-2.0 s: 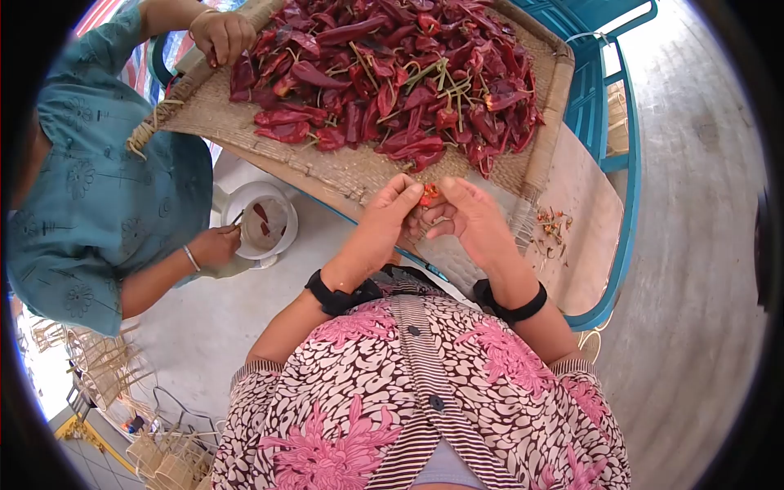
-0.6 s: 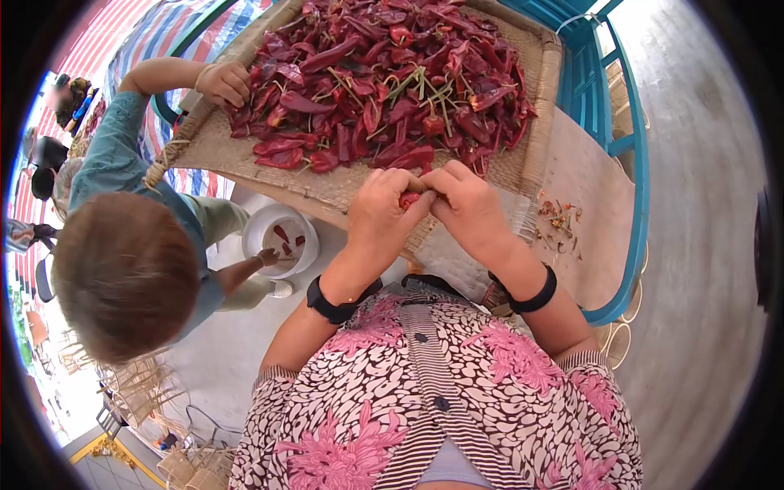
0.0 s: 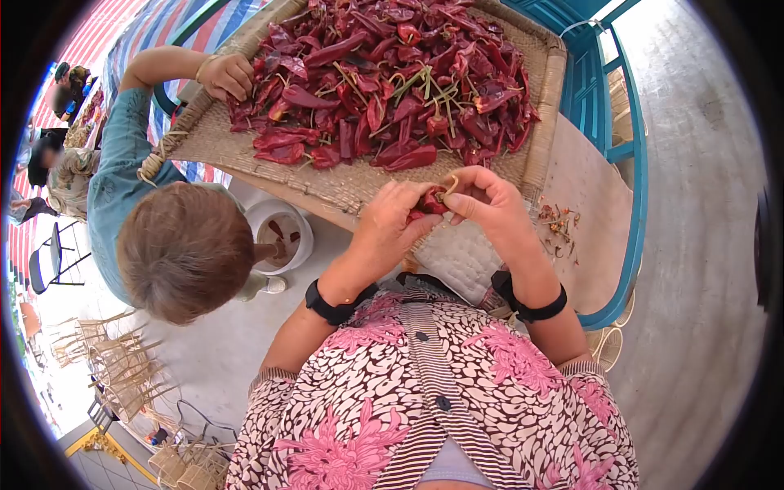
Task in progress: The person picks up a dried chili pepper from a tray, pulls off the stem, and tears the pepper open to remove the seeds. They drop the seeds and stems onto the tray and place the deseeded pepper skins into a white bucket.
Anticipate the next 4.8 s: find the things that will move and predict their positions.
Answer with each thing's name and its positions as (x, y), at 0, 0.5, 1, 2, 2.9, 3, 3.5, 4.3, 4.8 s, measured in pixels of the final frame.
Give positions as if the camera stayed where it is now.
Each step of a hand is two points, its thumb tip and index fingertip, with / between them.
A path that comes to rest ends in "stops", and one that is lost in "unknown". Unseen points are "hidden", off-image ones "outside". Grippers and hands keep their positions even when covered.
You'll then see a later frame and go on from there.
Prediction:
handful of dried red chili peppers: (428, 205) (425, 209) (422, 210) (387, 189) (435, 174) (431, 183) (412, 206) (409, 218) (401, 228)
curved chili stem: (451, 185) (442, 207) (443, 210) (535, 186) hidden hidden hidden hidden hidden
left hand: (436, 222)/(437, 186) (418, 216)/(421, 202) (427, 222)/(429, 205) (390, 197)/(388, 177) (422, 185)/(428, 167) (415, 194)/(424, 173) (414, 225)/(418, 192) (426, 239)/(424, 219) (415, 238)/(414, 234)
right hand: (450, 198)/(447, 184) (441, 218)/(445, 204) (442, 218)/(448, 211) (538, 194)/(542, 186) (460, 190)/(460, 170) (451, 192)/(452, 176) (442, 206)/(449, 205) (434, 217)/(444, 224) (439, 221)/(445, 230)

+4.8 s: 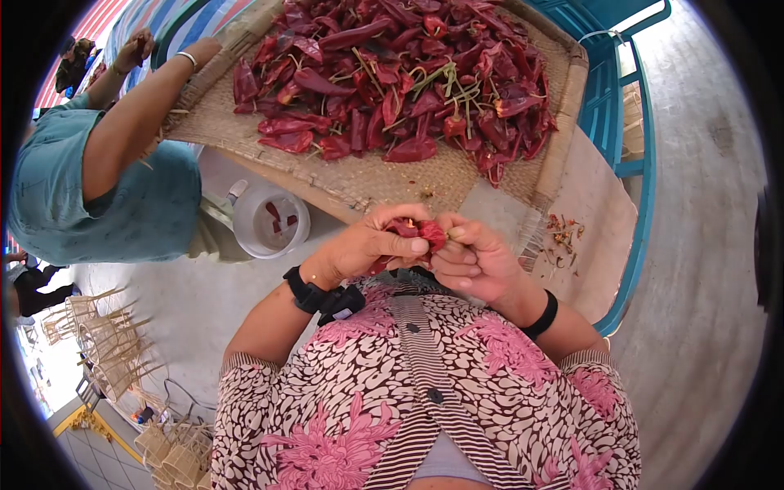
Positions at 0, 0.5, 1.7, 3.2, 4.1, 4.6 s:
handful of dried red chili peppers: (414, 234) (413, 230) (361, 198) (423, 212) (239, 247) (262, 240)
left hand: (429, 247)/(427, 241) (417, 236)/(428, 229) (386, 201)/(378, 192) (436, 229)/(446, 222) (242, 235)/(242, 233) (246, 223)/(246, 230)
right hand: (454, 230)/(458, 240) (475, 218)/(476, 237) (510, 180)/(516, 176) (486, 223)/(483, 238) (582, 219)/(590, 199) (507, 222)/(503, 202)

